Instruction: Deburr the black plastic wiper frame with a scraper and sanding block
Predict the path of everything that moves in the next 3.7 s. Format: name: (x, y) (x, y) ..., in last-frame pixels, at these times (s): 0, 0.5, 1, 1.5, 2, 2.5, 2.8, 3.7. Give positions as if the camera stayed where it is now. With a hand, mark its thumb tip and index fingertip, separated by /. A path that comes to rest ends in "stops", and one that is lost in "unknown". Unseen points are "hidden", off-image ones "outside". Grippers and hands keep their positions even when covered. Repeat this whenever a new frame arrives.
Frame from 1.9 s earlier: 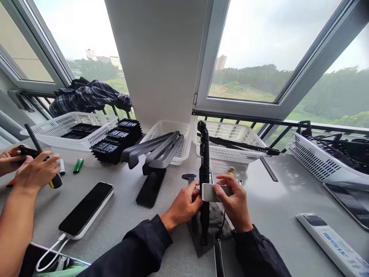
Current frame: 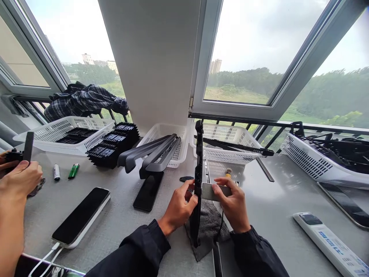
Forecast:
grey sanding block: (213, 192) (209, 194) (210, 193) (212, 196) (211, 195) (214, 198) (216, 195) (212, 202)
left hand: (200, 196)/(201, 185) (196, 186)/(197, 182) (201, 191)/(198, 177) (204, 199)/(203, 179) (205, 197)/(200, 180) (207, 202)/(205, 189) (211, 205)/(207, 182) (206, 205)/(199, 177)
right hand: (214, 184)/(214, 183) (209, 186)/(209, 188) (211, 186)/(210, 190) (212, 188)/(211, 192) (211, 188)/(211, 193) (215, 185)/(215, 190) (222, 181)/(220, 185) (211, 189)/(213, 201)

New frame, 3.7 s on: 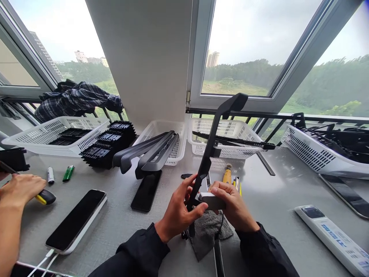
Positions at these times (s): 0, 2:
black plastic wiper frame: (202, 171) (185, 180)
grey sanding block: (212, 201) (198, 197)
left hand: (206, 204)/(198, 175) (182, 177)/(188, 181)
right hand: (211, 187)/(213, 199) (201, 206)/(197, 199)

